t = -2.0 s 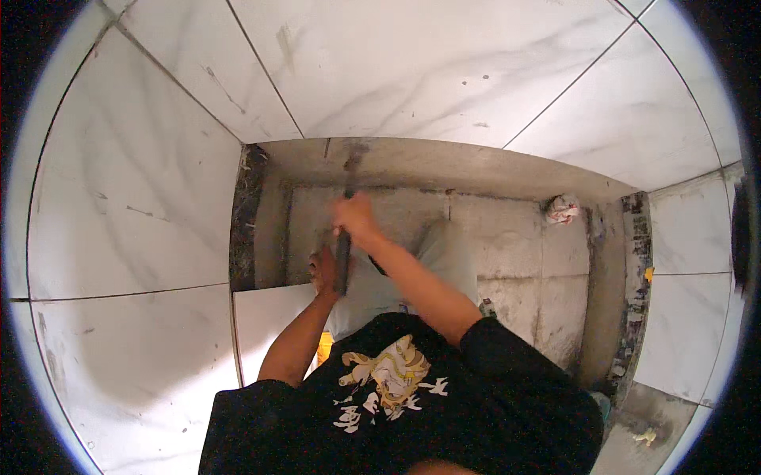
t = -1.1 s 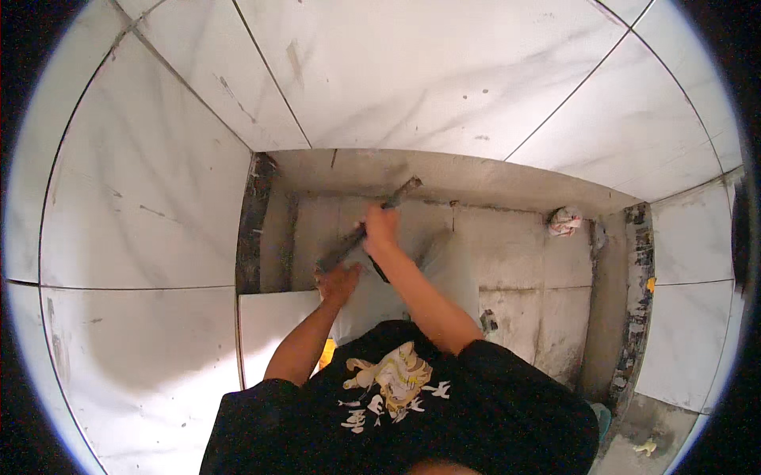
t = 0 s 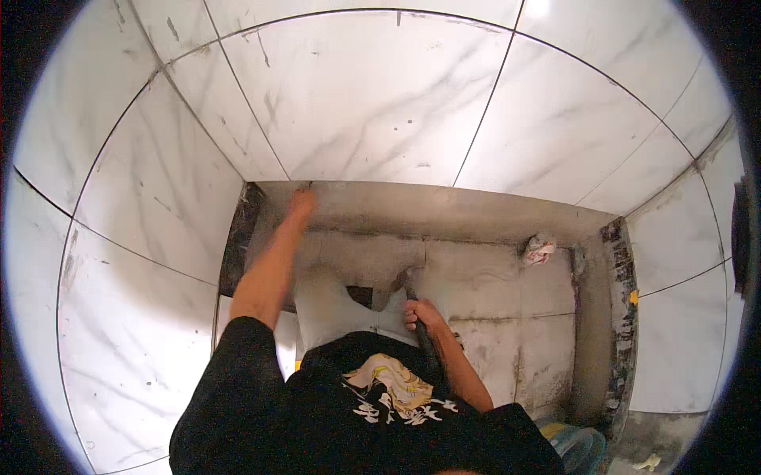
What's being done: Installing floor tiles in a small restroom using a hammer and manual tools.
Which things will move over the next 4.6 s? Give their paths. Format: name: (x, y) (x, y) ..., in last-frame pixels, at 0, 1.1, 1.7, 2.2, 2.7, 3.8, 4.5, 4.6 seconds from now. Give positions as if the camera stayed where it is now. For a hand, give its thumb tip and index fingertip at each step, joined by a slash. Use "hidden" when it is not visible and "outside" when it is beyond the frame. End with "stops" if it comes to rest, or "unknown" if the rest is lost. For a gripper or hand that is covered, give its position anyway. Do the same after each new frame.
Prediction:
claw hammer with black handle: (421, 321) (419, 321) (418, 322) (340, 257) (305, 238) (301, 244) (303, 232) (290, 232)
left hand: (309, 192)/(308, 195) (317, 190)/(315, 187) (311, 183)/(314, 185) (314, 244)/(324, 247) (305, 244)/(315, 257) (314, 258)/(309, 257) (314, 256)/(295, 247) (301, 266)/(286, 254)
right hand: (405, 304)/(413, 308) (403, 307)/(408, 315) (401, 310)/(408, 314) (327, 249)/(331, 255) (300, 229)/(299, 235) (288, 230)/(296, 231) (286, 225)/(294, 228) (282, 227)/(286, 232)

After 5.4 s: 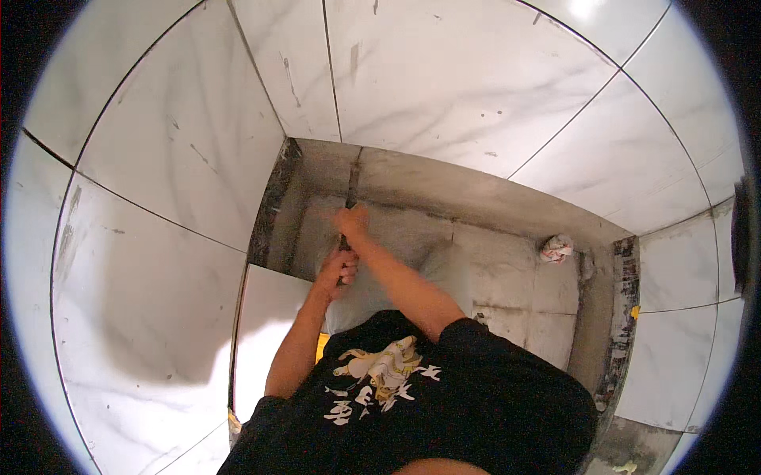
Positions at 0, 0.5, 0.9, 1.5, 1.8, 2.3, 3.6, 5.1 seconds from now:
claw hammer with black handle: (348, 222) (387, 242) (396, 234) (369, 220) (378, 251) (335, 236) (370, 241) (379, 242)
left hand: (351, 260)/(345, 240) (342, 275)/(338, 265) (363, 276)/(333, 249) (372, 266)/(343, 239) (364, 269)/(335, 246) (355, 269)/(330, 249) stops
right hand: (338, 213)/(341, 219) (382, 218)/(389, 227) (385, 206)/(391, 213) (375, 202)/(379, 209) (364, 236)/(369, 240) (321, 214)/(325, 220) (360, 220)/(362, 226) (368, 222)/(368, 225)

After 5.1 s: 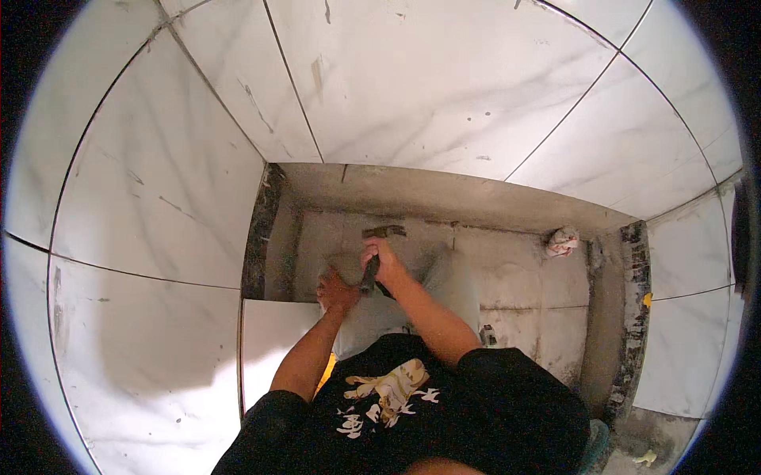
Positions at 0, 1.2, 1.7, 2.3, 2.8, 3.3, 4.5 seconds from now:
claw hammer with black handle: (376, 259) (362, 269) (326, 274) (354, 241) (358, 265) (317, 267) (433, 292)
left hand: (356, 289)/(330, 271) (357, 290)/(329, 268) (347, 293)/(326, 272) (366, 286)/(333, 267) (356, 283)/(334, 266) (360, 290)/(336, 270) (339, 172)/(344, 177)
right hand: (363, 240)/(363, 243) (341, 259)/(349, 260) (308, 262)/(315, 265) (349, 233)/(352, 237) (340, 251)/(345, 254) (304, 257)/(310, 258) (421, 281)/(424, 287)

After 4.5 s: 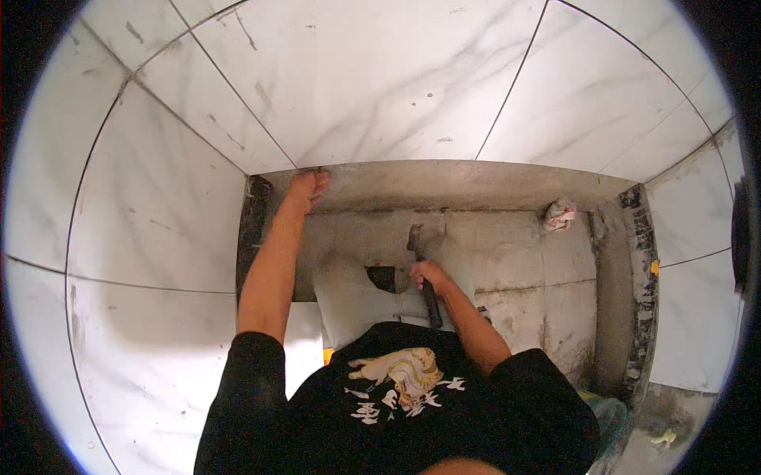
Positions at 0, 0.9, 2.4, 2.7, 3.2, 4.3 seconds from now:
claw hammer with black handle: (426, 278) (428, 277) (429, 288) (427, 288) (432, 300) (488, 303)
small metal nail: (319, 172) (319, 174) hidden (335, 237) (421, 227) hidden
left hand: (319, 173)/(324, 177) (316, 178)/(325, 180) (315, 198)/(319, 199) (338, 248)/(343, 248) (409, 191)/(408, 159) (473, 11)/(468, 0)
right hand: (413, 268)/(416, 273) (414, 272)/(416, 276) (413, 281)/(417, 289) (411, 280)/(412, 288) (418, 295)/(419, 300) (480, 290)/(484, 296)

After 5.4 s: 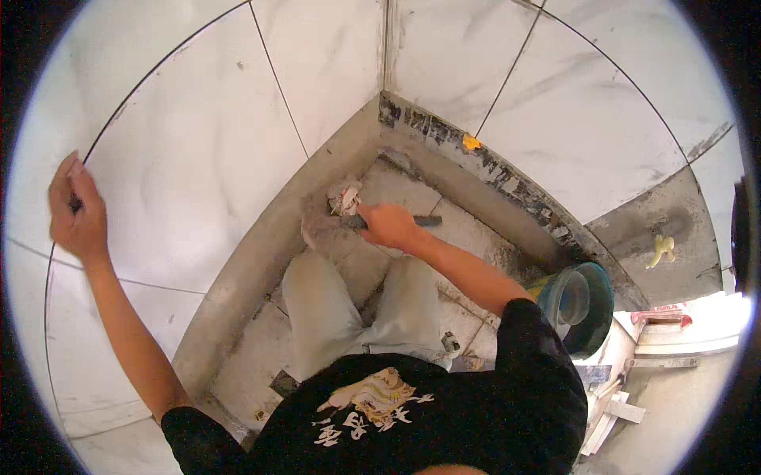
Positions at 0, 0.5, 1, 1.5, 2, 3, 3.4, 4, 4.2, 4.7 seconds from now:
claw hammer with black handle: (371, 222) (366, 205) (380, 190) (390, 184) (354, 207) (383, 195) (383, 195) (382, 215) (381, 203) (352, 212)
left hand: (79, 163)/(74, 151) (78, 170)/(73, 160) (81, 170)/(76, 158) (77, 176)/(71, 167) (79, 168)/(74, 158) (82, 171)/(76, 161) (80, 171)/(75, 161) (80, 172)/(75, 164) (77, 172)/(71, 165) (74, 173)/(69, 168)
right hand: (364, 230)/(370, 217) (367, 210)/(368, 201) (371, 207)/(373, 198) (367, 181)/(365, 191) (348, 192)/(355, 200) (370, 219)/(369, 212) (370, 232)/(371, 224) (377, 228)/(377, 220) (376, 215)/(379, 208) (348, 204)/(356, 207)

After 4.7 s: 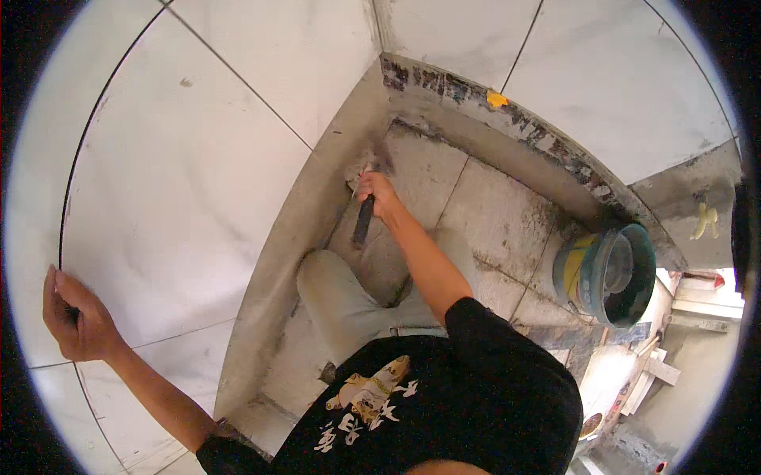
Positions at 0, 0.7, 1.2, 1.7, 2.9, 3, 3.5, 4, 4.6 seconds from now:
claw hammer with black handle: (370, 192) (378, 195) (425, 204) (423, 247) (408, 204) (397, 181) (386, 168) (393, 184) (395, 212)
left hand: (58, 273)/(52, 269) (58, 272)/(50, 268) (53, 288)/(50, 278) (310, 156)/(312, 172) (306, 156)/(304, 159) (309, 165)/(313, 159) (79, 363)/(74, 345) (83, 341)/(77, 335) (88, 345)/(82, 336)
right hand: (364, 184)/(373, 186) (370, 179)/(371, 184) (410, 193)/(414, 196) (410, 237)/(413, 241) (394, 186)/(397, 194) (386, 162)/(388, 173) (377, 151)/(383, 156) (378, 166)/(383, 175) (384, 221)/(376, 213)

